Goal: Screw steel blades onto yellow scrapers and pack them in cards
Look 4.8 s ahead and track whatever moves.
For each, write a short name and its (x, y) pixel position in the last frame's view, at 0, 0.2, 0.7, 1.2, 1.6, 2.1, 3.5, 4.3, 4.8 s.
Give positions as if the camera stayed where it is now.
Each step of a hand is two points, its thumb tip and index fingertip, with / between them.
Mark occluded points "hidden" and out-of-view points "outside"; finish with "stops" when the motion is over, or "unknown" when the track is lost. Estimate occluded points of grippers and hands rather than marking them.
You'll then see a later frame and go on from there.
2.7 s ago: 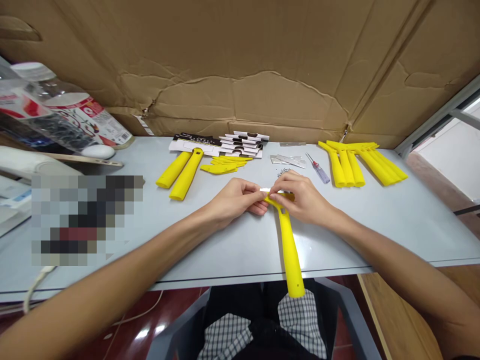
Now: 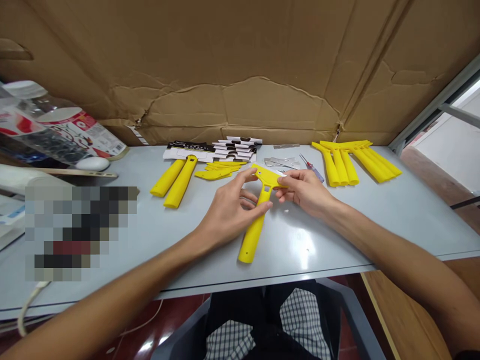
yellow scraper with steel blade: (259, 211) (249, 210) (246, 205) (237, 208) (240, 211) (240, 211) (238, 211) (239, 213) (236, 209)
small metal screw: hidden hidden hidden hidden hidden (283, 179) (272, 185) (271, 187) (268, 178)
left hand: (270, 201)/(258, 170) (262, 203)/(259, 174) (261, 200)/(258, 173) (261, 199)/(260, 185) (261, 197)/(254, 200) (263, 200)/(249, 206) (262, 197)/(249, 203) (267, 202)/(254, 204) (260, 193)/(245, 202)
right hand: (274, 181)/(277, 185) (271, 184)/(277, 188) (267, 186)/(277, 190) (285, 160)/(283, 173) (293, 178)/(283, 178) (290, 179)/(283, 183) (274, 185)/(272, 189) (274, 188)/(276, 187) (306, 165)/(304, 159)

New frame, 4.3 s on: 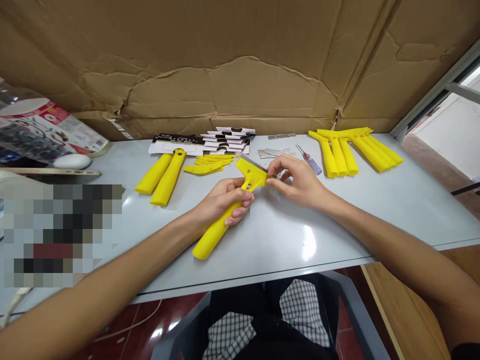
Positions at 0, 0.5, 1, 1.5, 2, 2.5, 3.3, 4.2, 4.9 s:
small clear-handled screwdriver: (310, 161) (310, 161) (300, 164) (280, 170) (283, 170) (283, 170) hidden (288, 166) (286, 168)
small metal screw: (265, 180) (260, 170) (261, 172) (256, 168) (256, 170) (258, 174) (255, 171) stops
left hand: (260, 197)/(246, 199) (251, 187)/(236, 197) (254, 190)/(237, 198) (252, 188)/(235, 189) (252, 188)/(235, 191) (256, 195)/(237, 188) (251, 189)/(237, 189) stops
right hand: (268, 181)/(269, 180) (302, 156)/(300, 150) unknown

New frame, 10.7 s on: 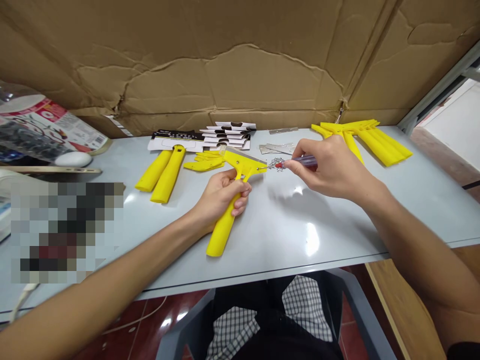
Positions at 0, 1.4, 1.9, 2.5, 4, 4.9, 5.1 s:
small clear-handled screwdriver: (287, 164) (308, 158) (307, 159) (304, 157) (314, 165) stops
left hand: (255, 189)/(239, 184) (252, 185)/(245, 187) (246, 173)/(245, 183) (261, 182)/(251, 170) (263, 186)/(254, 177) stops
right hand: (285, 162)/(295, 167) (313, 160)/(310, 160) (309, 160)/(309, 155) (300, 159)/(295, 158) unknown

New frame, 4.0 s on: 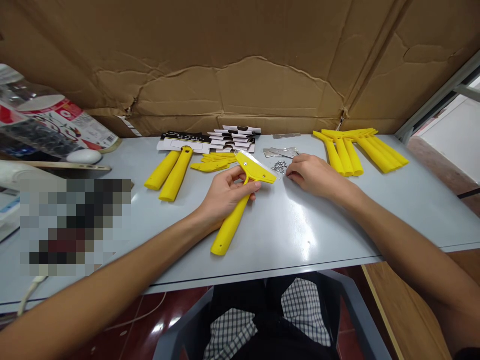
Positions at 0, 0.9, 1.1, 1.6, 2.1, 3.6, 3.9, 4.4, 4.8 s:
small metal nut: hidden (287, 175) (287, 175) (269, 181) (268, 183) (272, 185) (272, 185) hidden hidden
left hand: (268, 188)/(259, 178) (268, 188)/(260, 178) (267, 185)/(260, 178) (268, 189)/(256, 189) (268, 190)/(253, 192) (271, 195)/(260, 181) (271, 194)/(261, 180) (261, 198)/(266, 171) (260, 196)/(272, 183)

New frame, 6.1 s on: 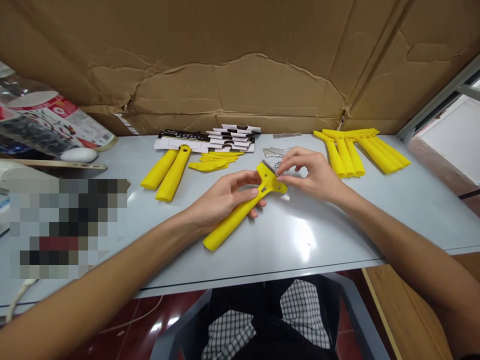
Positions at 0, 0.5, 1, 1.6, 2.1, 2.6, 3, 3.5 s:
small clear-handled screwdriver: (317, 169) (317, 169) (317, 169) (317, 169) (310, 161) (285, 177) (285, 175) (285, 172)
small metal screw: (277, 177) (270, 182) (273, 185) (263, 173) (256, 169) (257, 170) stops
left hand: (266, 191)/(264, 184) (271, 194)/(272, 187) (273, 197)/(272, 192) (263, 186)/(262, 180) (260, 182)/(258, 174) (258, 183)/(257, 175) (260, 184)/(257, 175) (263, 185)/(259, 175)
right hand: (278, 177)/(276, 176) (272, 184)/(271, 183) (268, 192)/(279, 172) (301, 168)/(301, 159) (309, 166)/(302, 163) (285, 180)/(276, 178) (285, 178)/(274, 177) (284, 173)/(279, 175)

